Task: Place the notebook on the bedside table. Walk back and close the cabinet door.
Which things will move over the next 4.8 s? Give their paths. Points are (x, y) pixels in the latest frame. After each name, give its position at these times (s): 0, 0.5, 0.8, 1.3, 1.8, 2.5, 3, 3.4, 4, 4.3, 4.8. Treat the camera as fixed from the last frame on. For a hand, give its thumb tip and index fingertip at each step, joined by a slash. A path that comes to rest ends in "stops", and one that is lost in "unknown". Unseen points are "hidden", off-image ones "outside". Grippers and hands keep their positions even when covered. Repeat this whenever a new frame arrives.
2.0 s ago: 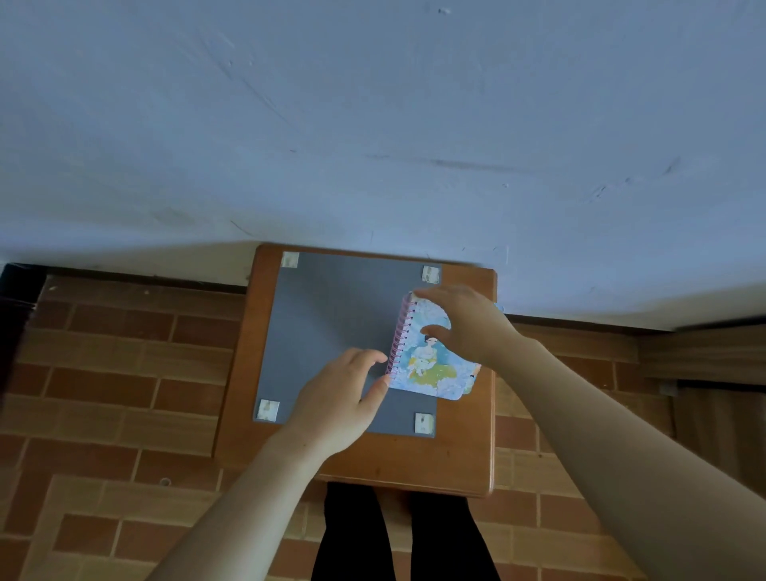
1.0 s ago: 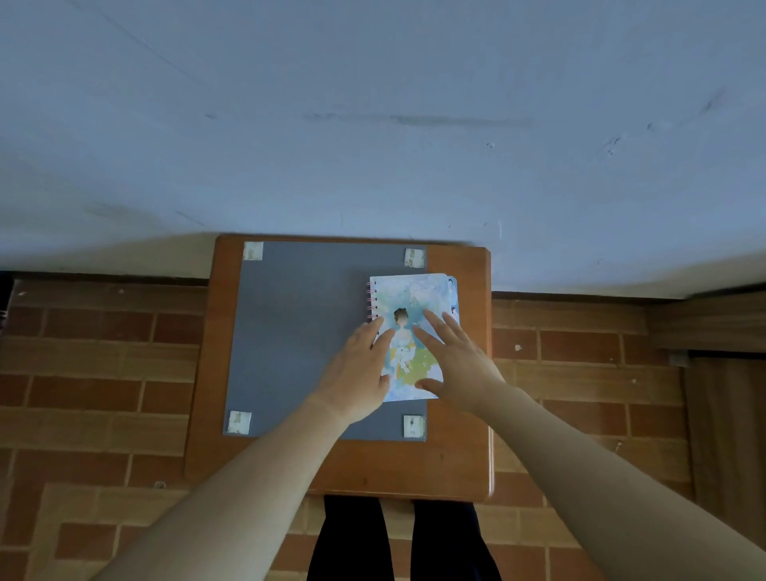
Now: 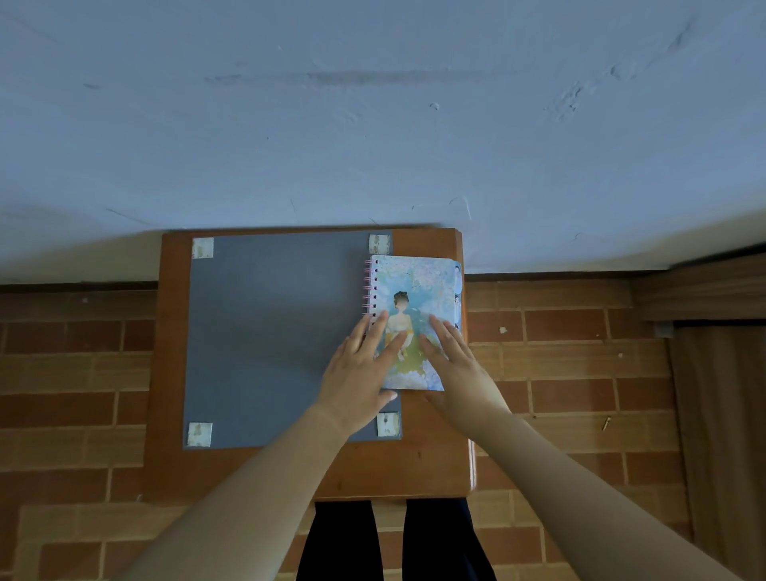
spiral notebook with illustrated cover: (413, 323) (412, 305) (410, 287) (410, 288) (428, 314) (428, 314) (428, 314) (428, 314) (428, 314) hidden hidden
left hand: (399, 386)/(406, 326) (397, 363)/(411, 309) (395, 344)/(413, 294) (389, 347)/(413, 297) (395, 355)/(405, 301) unknown
right hand: (426, 387)/(420, 328) (429, 364)/(421, 307) (431, 345)/(421, 290) (432, 347)/(419, 293) (444, 351)/(439, 295) unknown

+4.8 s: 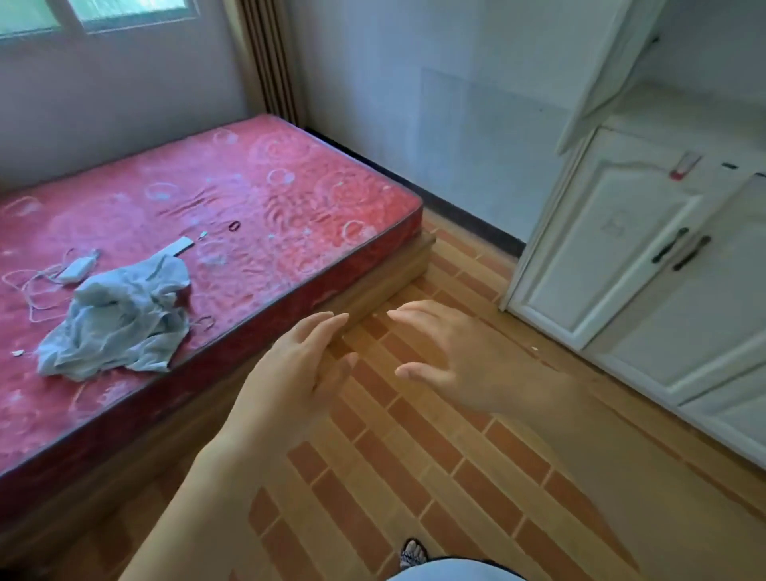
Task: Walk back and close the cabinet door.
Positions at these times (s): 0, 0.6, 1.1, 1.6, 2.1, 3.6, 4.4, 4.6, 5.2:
white glass-paned cabinet door: (616, 60) (616, 60) (616, 60) (616, 60) outside outside outside outside outside
left hand: (362, 352)/(353, 312) (488, 208)/(494, 186) (530, 83)/(541, 65) outside outside outside outside outside outside
right hand: (391, 368)/(384, 308) (510, 216)/(516, 183) (551, 77)/(569, 48) outside outside outside outside outside outside

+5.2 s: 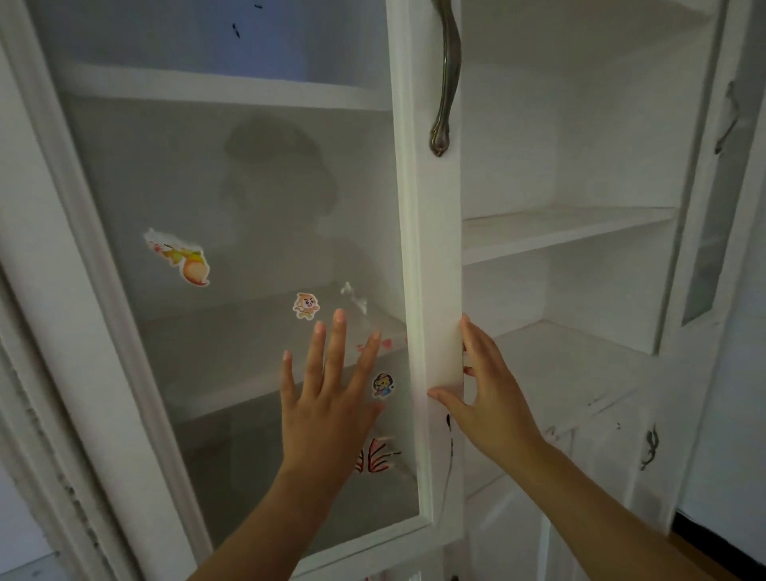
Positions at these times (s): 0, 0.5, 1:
left hand: (381, 403)/(367, 329) (376, 391)/(362, 320) (363, 392)/(350, 319)
right hand: (425, 389)/(464, 311) (413, 385)/(427, 312) (402, 377)/(412, 307)

